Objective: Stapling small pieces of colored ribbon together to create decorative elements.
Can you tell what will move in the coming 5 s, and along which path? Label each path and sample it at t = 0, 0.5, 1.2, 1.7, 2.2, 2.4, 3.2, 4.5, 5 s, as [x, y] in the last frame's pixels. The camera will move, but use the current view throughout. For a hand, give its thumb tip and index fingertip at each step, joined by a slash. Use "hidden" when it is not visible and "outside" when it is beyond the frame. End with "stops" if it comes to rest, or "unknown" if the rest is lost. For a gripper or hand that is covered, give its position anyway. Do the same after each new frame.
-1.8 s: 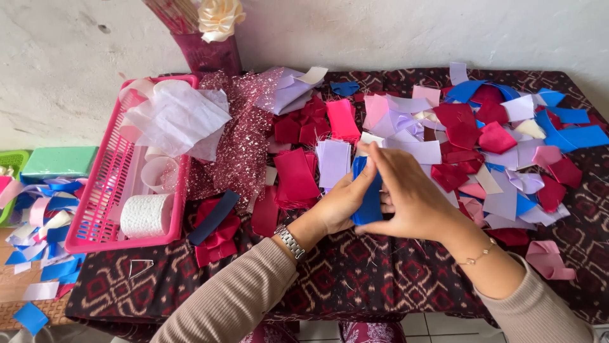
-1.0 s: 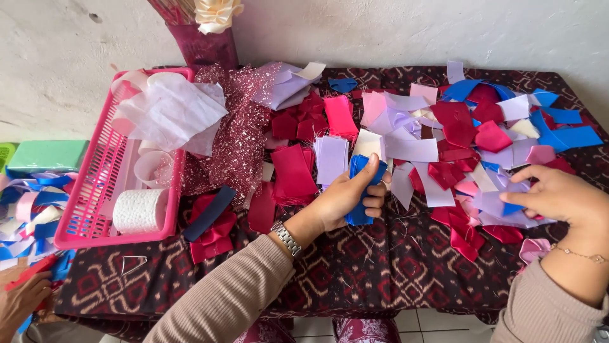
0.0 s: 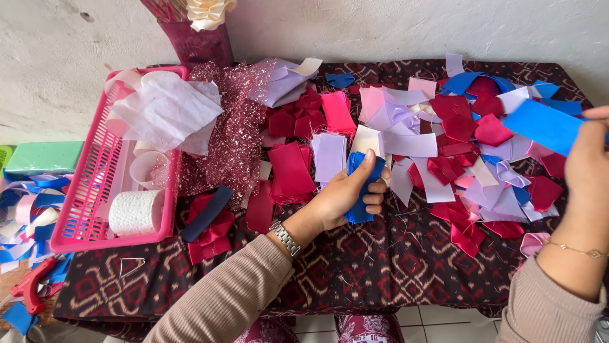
stack of blue ribbon pieces: [362, 188] [347, 166] [347, 169] [349, 173] [352, 175] [353, 175] [356, 177] [368, 191] [367, 195]
blue ribbon piece: [545, 126] [376, 163] hidden hidden hidden hidden hidden hidden hidden
blue ribbon piece: [521, 194] [521, 194] [521, 194] [521, 194] [520, 134] [498, 127] [476, 117] hidden hidden
left hand: [373, 152]/[388, 178] [374, 156]/[367, 155] [349, 141]/[367, 145] [356, 144]/[372, 151] [360, 145]/[377, 155] [357, 144]/[377, 156] [365, 145]/[383, 160] [391, 174]/[397, 184] [388, 170]/[393, 184]
right hand: [597, 121]/[589, 119] [389, 177]/[383, 157] [415, 153]/[409, 162] [483, 153]/[499, 164] [532, 128]/[525, 128] [550, 114]/[545, 110] [514, 119]/[514, 110] [355, 226]/[372, 148] [424, 145]/[463, 76]

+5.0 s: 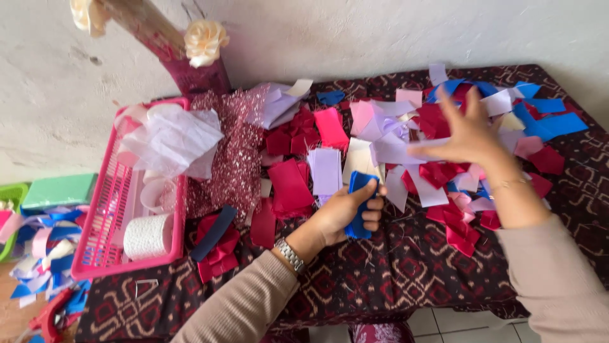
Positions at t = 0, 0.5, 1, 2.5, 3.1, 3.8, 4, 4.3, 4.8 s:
handful of mixed ribbon pieces: [447, 138] [458, 124] [480, 129] [507, 144] stops
bunch of lavender ribbon pieces: [385, 125] [385, 125] [385, 125] [395, 126] [425, 118] [443, 130] [447, 122] stops
left hand: [377, 180]/[383, 193] [376, 182]/[382, 196] [375, 182]/[381, 196] [359, 171]/[378, 183] [361, 171]/[376, 187] [359, 172]/[374, 188] [359, 172]/[376, 188] [357, 171]/[373, 185] [352, 161]/[368, 178]
right hand: [409, 153]/[440, 87] [469, 138]/[468, 103] [484, 121]/[514, 91] [379, 149]/[373, 132] [411, 148]/[416, 114] [454, 119]/[452, 115] [423, 152]/[422, 138] [428, 148]/[429, 137] [405, 146]/[409, 149]

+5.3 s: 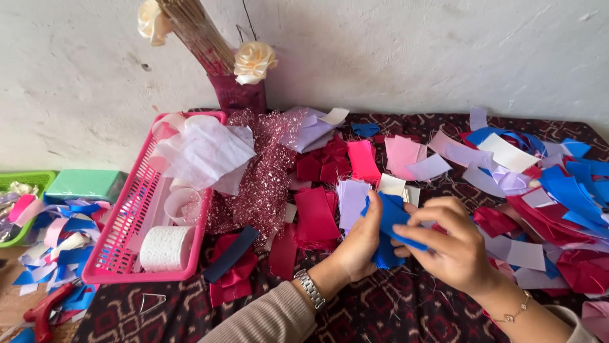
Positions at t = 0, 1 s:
left hand: [372, 190]/[390, 228] [383, 197]/[400, 213]
right hand: [398, 235]/[396, 228] [554, 170]/[587, 161]

